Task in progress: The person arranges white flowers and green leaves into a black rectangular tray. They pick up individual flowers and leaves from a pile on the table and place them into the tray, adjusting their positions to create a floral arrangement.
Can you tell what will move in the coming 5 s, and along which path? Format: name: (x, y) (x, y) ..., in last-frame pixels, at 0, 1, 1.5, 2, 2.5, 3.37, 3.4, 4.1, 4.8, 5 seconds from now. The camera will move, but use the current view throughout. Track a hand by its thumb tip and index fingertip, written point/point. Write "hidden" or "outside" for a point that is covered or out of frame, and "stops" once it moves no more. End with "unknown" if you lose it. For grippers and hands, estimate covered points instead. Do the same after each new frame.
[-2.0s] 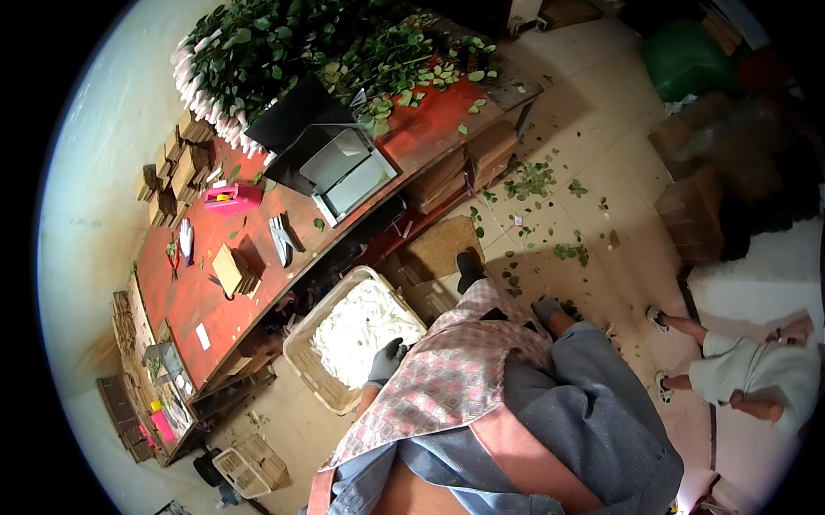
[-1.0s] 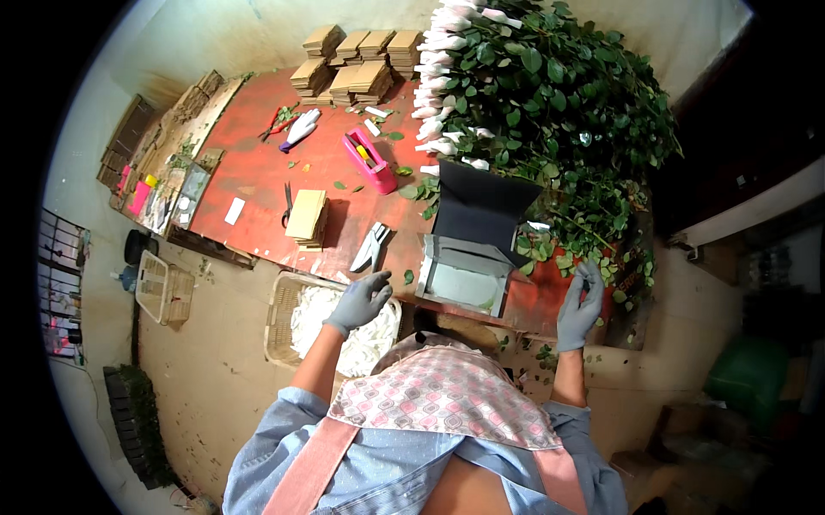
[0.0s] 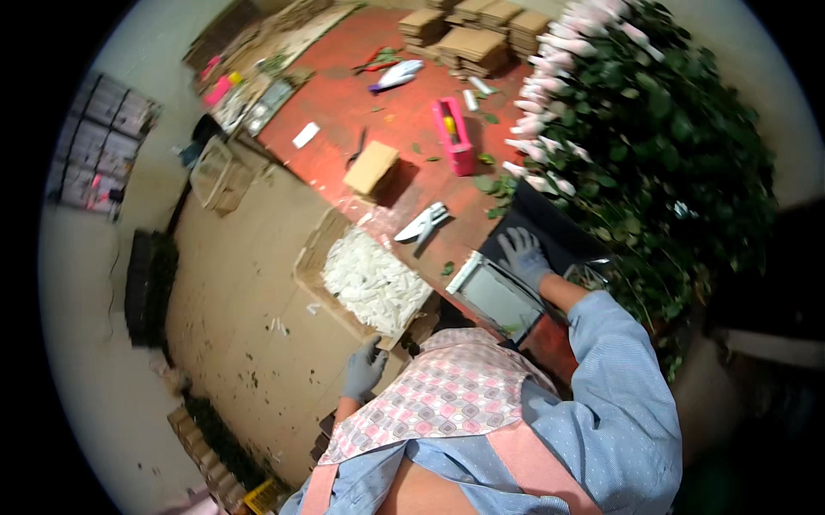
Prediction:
black corrugated sheet: (541, 239) (546, 234) (548, 231) (535, 261) (528, 276) (529, 259) (529, 259) (528, 272) (536, 266) (525, 272)
left hand: (387, 355)/(379, 340) (416, 373)/(403, 360) (417, 359)/(407, 345) (443, 282)/(451, 257) (466, 275)/(489, 264) (467, 238)/(475, 236) (471, 228)/(475, 227) (514, 306)/(524, 294) (567, 256)/(587, 241) (563, 252)/(564, 243)
right hand: (504, 263)/(505, 238) (484, 216)/(480, 193) (505, 260)/(504, 235) (513, 273)/(513, 244) (508, 276)/(509, 248) (502, 267)/(505, 240) (502, 267)/(505, 240) (504, 269)/(503, 238) (503, 270)/(504, 250) (501, 271)/(500, 258)

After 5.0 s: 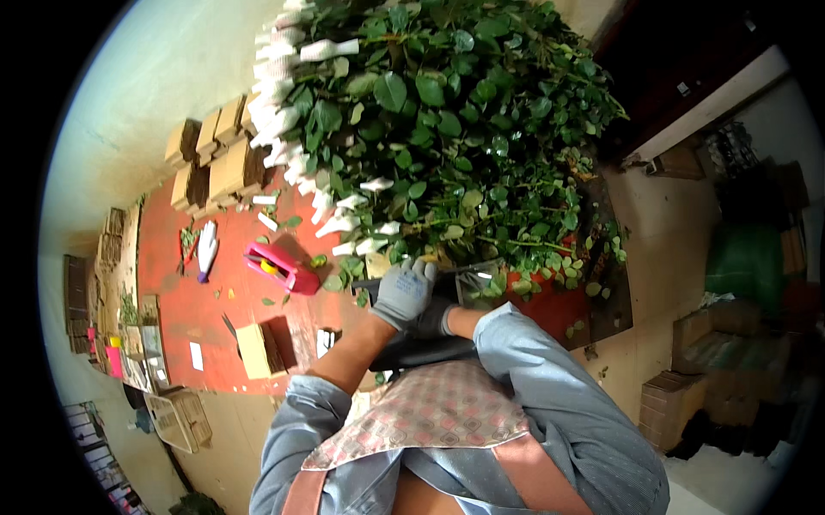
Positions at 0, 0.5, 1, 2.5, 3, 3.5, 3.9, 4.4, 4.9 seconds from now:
black corrugated sheet: (419, 324) (411, 289) (419, 296) stops
small brown cardboard piece: (253, 350) (253, 350) (253, 350) (392, 321) (412, 308) (406, 306) (404, 306) (402, 310) (400, 301)
left hand: (432, 280)/(426, 272) (405, 306)/(392, 260) (383, 347)/(375, 328) (381, 328)/(384, 318) (388, 336)/(393, 323) (376, 352)/(389, 324) (375, 346)/(387, 321) (383, 328)/(392, 311) (415, 360)/(410, 341)
right hand: (408, 329)/(399, 318) (405, 326)/(387, 309) (419, 323)/(396, 305) (415, 328)/(390, 299) (425, 301)/(428, 307) (411, 297)/(428, 303) (411, 296)/(427, 291) (416, 302)/(393, 286) (416, 313)/(387, 281)

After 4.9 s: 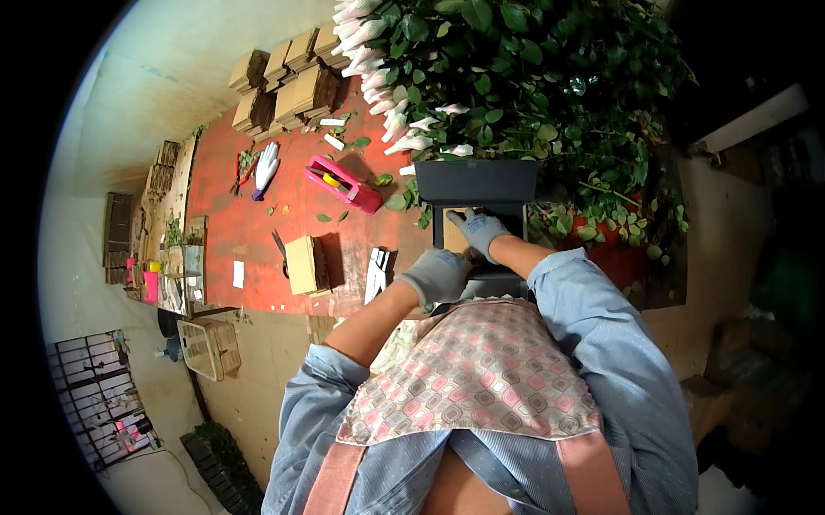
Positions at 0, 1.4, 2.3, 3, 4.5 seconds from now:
pale pink rose with leafy stem: hidden outside (519, 230) (517, 263) (524, 262)
left hand: (468, 291)/(465, 273) (446, 264)/(452, 256) (453, 268)/(459, 258) (449, 267)/(443, 261) (357, 354)/(346, 339)
right hand: (474, 248)/(447, 212) (562, 0)/outside (501, 245)/(500, 239) (472, 267)/(470, 262) (470, 266)/(468, 263)

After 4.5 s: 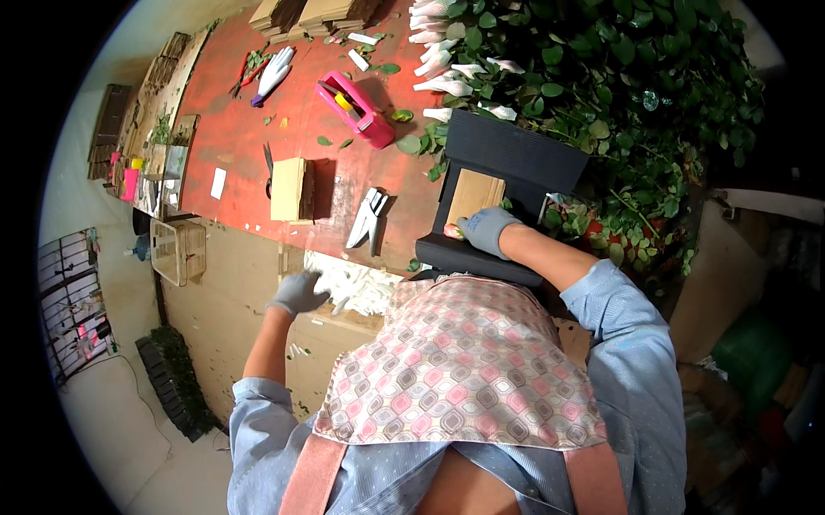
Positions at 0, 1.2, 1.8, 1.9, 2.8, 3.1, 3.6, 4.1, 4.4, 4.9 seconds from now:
left hand: (327, 294)/(319, 275) (461, 260)/(463, 253) (452, 260)/(455, 246) (449, 260)/(456, 246) (456, 251)/(464, 239) (458, 247)/(466, 235) (456, 248)/(462, 238) (459, 255)/(461, 241) (462, 257)/(459, 241) (466, 256)/(462, 241)
right hand: (471, 234)/(470, 229) (473, 394)/(405, 366) (760, 98)/(740, 46) unknown

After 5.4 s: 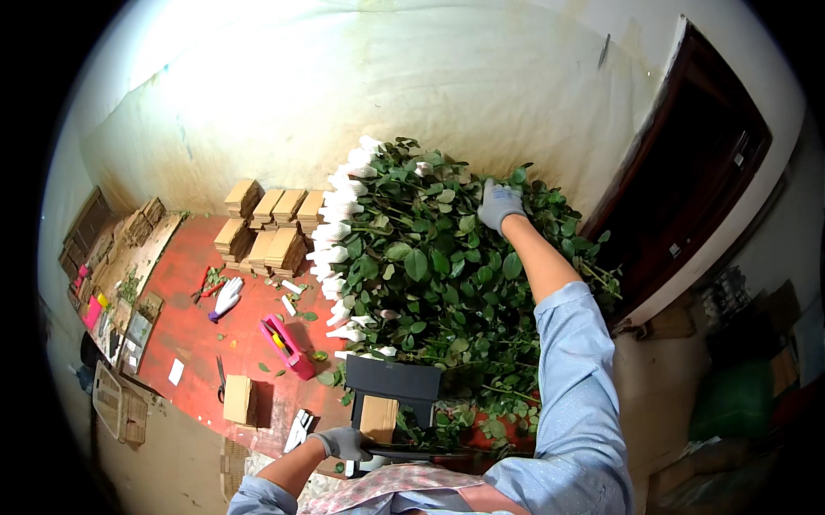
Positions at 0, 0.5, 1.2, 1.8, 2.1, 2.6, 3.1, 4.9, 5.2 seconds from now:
pale pink rose with leafy stem: (503, 201) (566, 99) (612, 88) (719, 66) (752, 167) (765, 272) (463, 427) (437, 432) (439, 435)
leafy rose with white netted bud: hidden hidden (559, 195) (567, 173) (563, 209) (492, 281) (465, 351) stops
left hand: (370, 459)/(372, 450) (376, 457)/(377, 451) (375, 455)/(379, 440) (496, 216)/(492, 149) (465, 201)/(466, 193) (407, 275)/(405, 267) (362, 325)/(362, 313) (365, 466)/(374, 438) (374, 469)/(384, 441)
right hand: (488, 205)/(491, 184) (543, 82)/(555, 71) (592, 76)/(585, 64) (685, 67)/(695, 28) (726, 171)/(738, 146) (756, 276)/(764, 257) (475, 437)/(461, 419) (373, 429)/(378, 429) (389, 435)/(380, 424)

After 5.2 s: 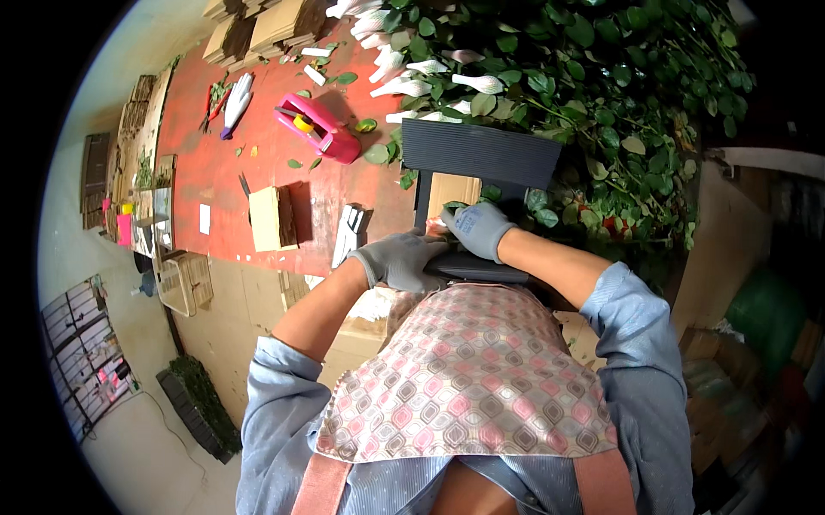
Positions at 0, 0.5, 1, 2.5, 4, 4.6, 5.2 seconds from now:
pale pink rose with leafy stem: (526, 232) (534, 225) (536, 219) (534, 213) (530, 234) stops
left hand: (442, 289)/(454, 242) (411, 290)/(424, 248) (414, 293)/(412, 253) (444, 290)/(442, 264) (437, 277)/(451, 237) (437, 268)/(434, 246) (436, 267)/(425, 247)
right hand: (460, 231)/(448, 214) (457, 244)/(451, 214) (461, 240)/(457, 212) (471, 229)/(453, 204) (546, 250)/(555, 242) outside unknown

